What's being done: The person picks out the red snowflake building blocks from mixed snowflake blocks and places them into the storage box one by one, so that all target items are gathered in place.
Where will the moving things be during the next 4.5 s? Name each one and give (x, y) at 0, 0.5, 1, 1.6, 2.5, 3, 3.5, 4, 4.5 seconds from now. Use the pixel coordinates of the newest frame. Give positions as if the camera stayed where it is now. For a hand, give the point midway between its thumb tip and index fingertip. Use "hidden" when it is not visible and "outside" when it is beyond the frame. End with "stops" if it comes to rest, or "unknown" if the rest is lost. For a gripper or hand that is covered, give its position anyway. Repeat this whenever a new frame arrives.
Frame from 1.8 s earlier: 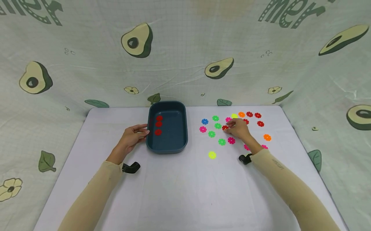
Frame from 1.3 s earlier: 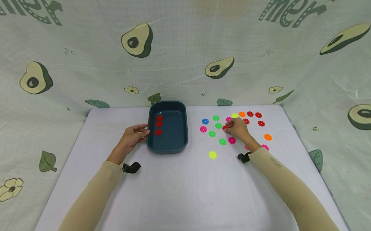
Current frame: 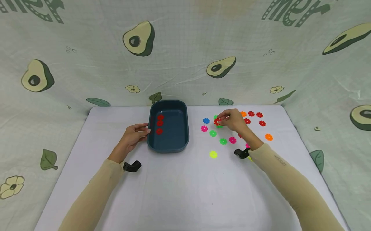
red snowflake block: (217, 122) (197, 120) (179, 123) (168, 128) (162, 134) (158, 136) (158, 138) stops
right hand: (220, 120) (200, 119) (181, 122) (169, 126) (162, 133) (158, 135) (157, 138) (157, 138) (155, 126)

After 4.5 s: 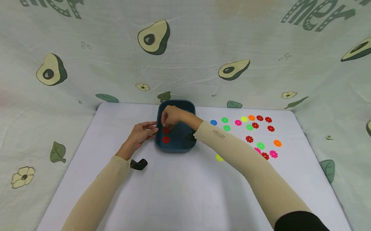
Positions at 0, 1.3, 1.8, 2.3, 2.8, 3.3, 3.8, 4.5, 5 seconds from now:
red snowflake block: (249, 139) (249, 139) (249, 139) (249, 139) (249, 139) (250, 138) (250, 138) (249, 138) (241, 129)
right hand: (163, 126) (225, 126) (245, 133) (254, 136) (256, 139) (253, 139) (252, 140) (252, 137) (245, 129)

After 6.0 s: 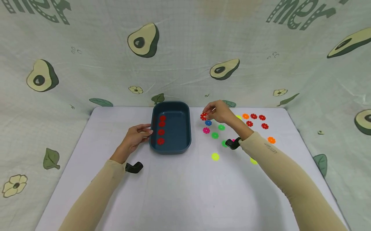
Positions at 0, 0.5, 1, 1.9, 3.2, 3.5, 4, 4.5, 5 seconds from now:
red snowflake block: (204, 117) (186, 113) (175, 111) (167, 115) (169, 118) stops
right hand: (207, 115) (188, 112) (176, 110) (169, 114) (170, 113) (171, 112) (188, 114) (206, 118) (229, 125)

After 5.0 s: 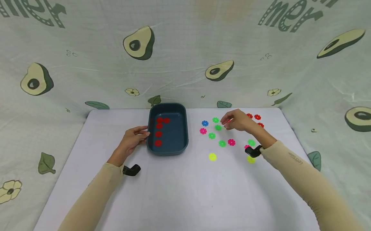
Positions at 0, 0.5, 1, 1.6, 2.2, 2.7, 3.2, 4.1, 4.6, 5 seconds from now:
red snowflake block: (256, 152) (256, 152) (256, 152) (256, 152) (255, 152) (256, 152) (255, 143) (213, 126) (189, 122) (175, 121)
right hand: (225, 125) (246, 134) (261, 143) (261, 151) (260, 153) (262, 152) (259, 142) (216, 125) (191, 121) (176, 120)

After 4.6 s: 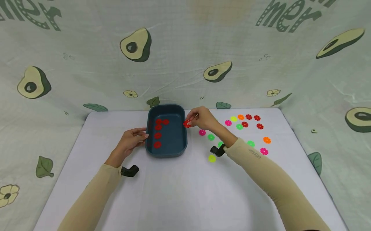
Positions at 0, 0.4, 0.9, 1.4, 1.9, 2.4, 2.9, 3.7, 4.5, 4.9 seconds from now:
red snowflake block: (187, 124) (174, 123) (164, 122) (161, 123) (164, 126) stops
right hand: (190, 122) (174, 122) (164, 120) (162, 121) (165, 124) (166, 126) (166, 125) (165, 117) (197, 116) (215, 117)

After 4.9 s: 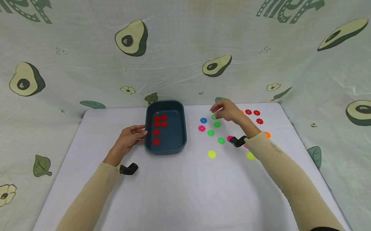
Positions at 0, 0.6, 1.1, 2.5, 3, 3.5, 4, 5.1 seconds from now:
red snowflake block: (244, 120) (244, 120) (244, 120) (244, 120) (244, 119) (244, 119) (245, 119) (236, 111)
right hand: (214, 113) (238, 116) (248, 118) (248, 118) (248, 119) (248, 119) (250, 118) (240, 110)

